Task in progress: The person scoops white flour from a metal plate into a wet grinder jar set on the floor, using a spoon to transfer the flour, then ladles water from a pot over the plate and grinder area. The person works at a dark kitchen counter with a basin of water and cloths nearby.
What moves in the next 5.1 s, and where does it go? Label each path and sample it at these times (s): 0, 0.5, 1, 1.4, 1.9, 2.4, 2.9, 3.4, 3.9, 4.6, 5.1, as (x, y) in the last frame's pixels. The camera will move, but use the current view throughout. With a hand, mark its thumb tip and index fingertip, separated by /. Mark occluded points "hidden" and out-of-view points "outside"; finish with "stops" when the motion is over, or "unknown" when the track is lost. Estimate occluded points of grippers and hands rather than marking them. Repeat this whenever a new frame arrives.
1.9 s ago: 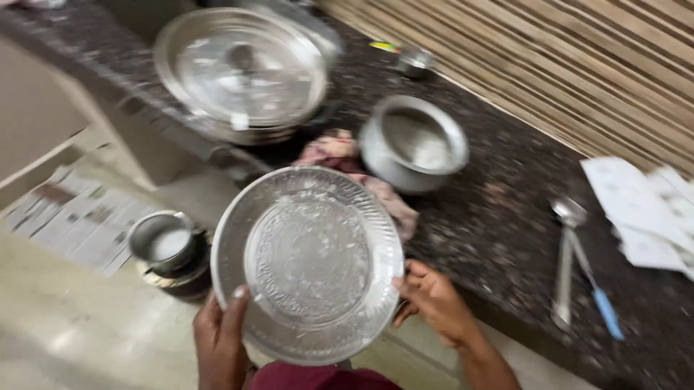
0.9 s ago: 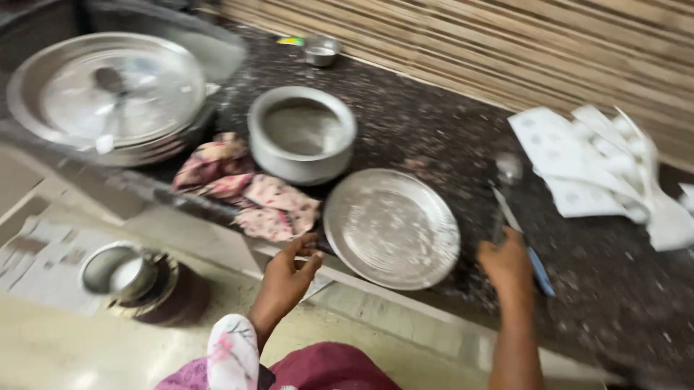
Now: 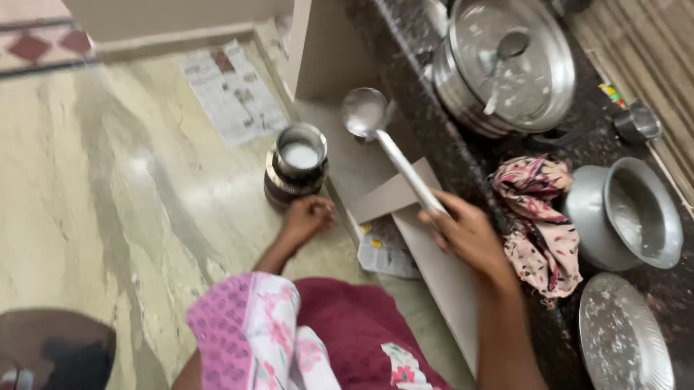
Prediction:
long steel ladle: (399, 160) (316, 152) (311, 154) (307, 159) (304, 159) (303, 161) (308, 161) (304, 156) (293, 158) (292, 162) (300, 164)
left hand: (329, 211)/(334, 207) (266, 225)/(268, 219) (263, 230)/(264, 222) (271, 222)/(271, 214) (273, 220)/(273, 214) (270, 220)/(269, 215) (268, 219)/(267, 213) (266, 218)/(265, 213) (265, 218)/(263, 213) (261, 224)/(260, 218) (263, 224)/(262, 218)
right hand: (432, 212)/(426, 193) (339, 163)/(333, 159) (324, 162)/(325, 160) (323, 165)/(324, 164) (317, 163)/(318, 163) (315, 163)/(317, 163) (320, 157)/(320, 157) (318, 152)/(317, 150) (307, 164)/(304, 160) (307, 162)/(303, 159) (311, 170)/(309, 168)

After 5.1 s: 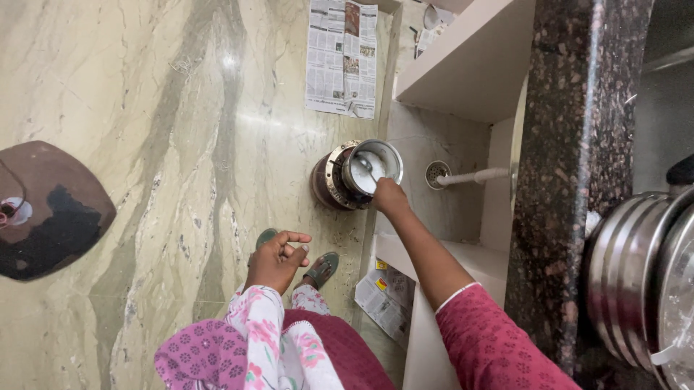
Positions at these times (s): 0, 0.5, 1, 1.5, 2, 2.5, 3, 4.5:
long steel ladle: (373, 177) (389, 177) (376, 184) (380, 191) (373, 189) (386, 190) (388, 189) (378, 188)
left hand: (304, 250)/(307, 240) (305, 247)/(308, 238) (306, 248)/(308, 239) (306, 250)/(308, 242) (315, 250)/(317, 240) (333, 246)/(335, 236) (341, 272)/(346, 260) (321, 263)/(326, 251)
right hand: (380, 195)/(380, 190) (407, 194)/(401, 186) (386, 201)/(387, 202) (400, 208)/(396, 204) (395, 208)/(388, 203) (403, 207)/(402, 209) (403, 205)/(405, 206) (390, 199)/(392, 201)

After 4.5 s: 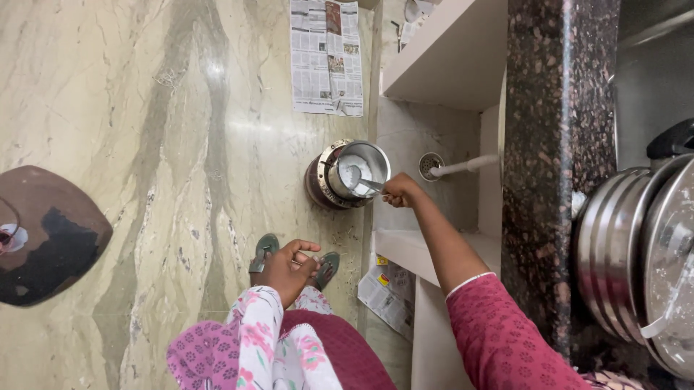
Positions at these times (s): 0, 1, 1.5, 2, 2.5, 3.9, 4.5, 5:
right hand: (382, 192)/(384, 195) (391, 198)/(385, 192) (380, 195)/(379, 191) (378, 188)/(380, 185) (380, 193)/(380, 189) (392, 199)/(391, 189) stops

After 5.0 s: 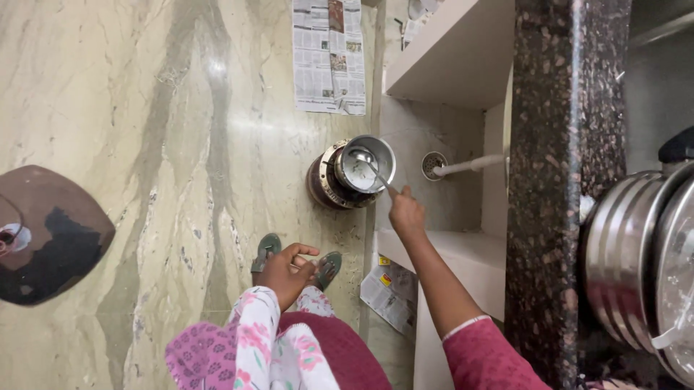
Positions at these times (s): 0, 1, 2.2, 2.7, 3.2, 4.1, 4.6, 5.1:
long steel ladle: (378, 175) (368, 178) (371, 182) (372, 189) (381, 182) (375, 186) (370, 186) (371, 171)
right hand: (399, 201)/(392, 191) (380, 198)/(379, 196) (392, 191)/(391, 192) (393, 191)/(394, 192) (401, 190)/(401, 192) (394, 196)/(393, 196) (389, 198)/(385, 196) (387, 188)/(383, 185)

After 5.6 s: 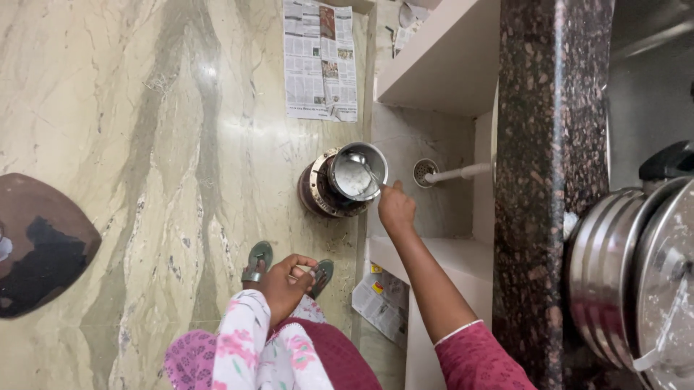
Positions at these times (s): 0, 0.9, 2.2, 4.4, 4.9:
long steel ladle: (371, 173) (371, 182) (367, 183) (378, 195) (385, 199)
right hand: (386, 194)/(386, 197) (386, 201)/(386, 201) (379, 199)/(378, 201) (385, 210)/(383, 208) (392, 220)/(393, 215)

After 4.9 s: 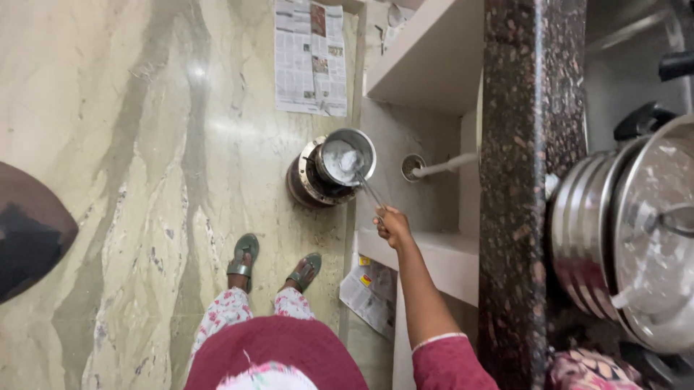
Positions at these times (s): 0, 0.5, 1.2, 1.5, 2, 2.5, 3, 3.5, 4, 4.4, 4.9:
round steel plate: hidden hidden hidden hidden outside outside outside outside (228, 216) (242, 193) (241, 151)
long steel ladle: (369, 190) (361, 186) (364, 201) (364, 198) (364, 198) (364, 198) (364, 198) (364, 198) (364, 198) (346, 177) (349, 165)
right hand: (376, 210)/(377, 206) (374, 213)/(371, 200) (370, 229)/(389, 202) (402, 256)/(412, 232) outside outside outside outside (389, 352)/(401, 336) (344, 214)/(364, 184) (352, 196)/(358, 183)

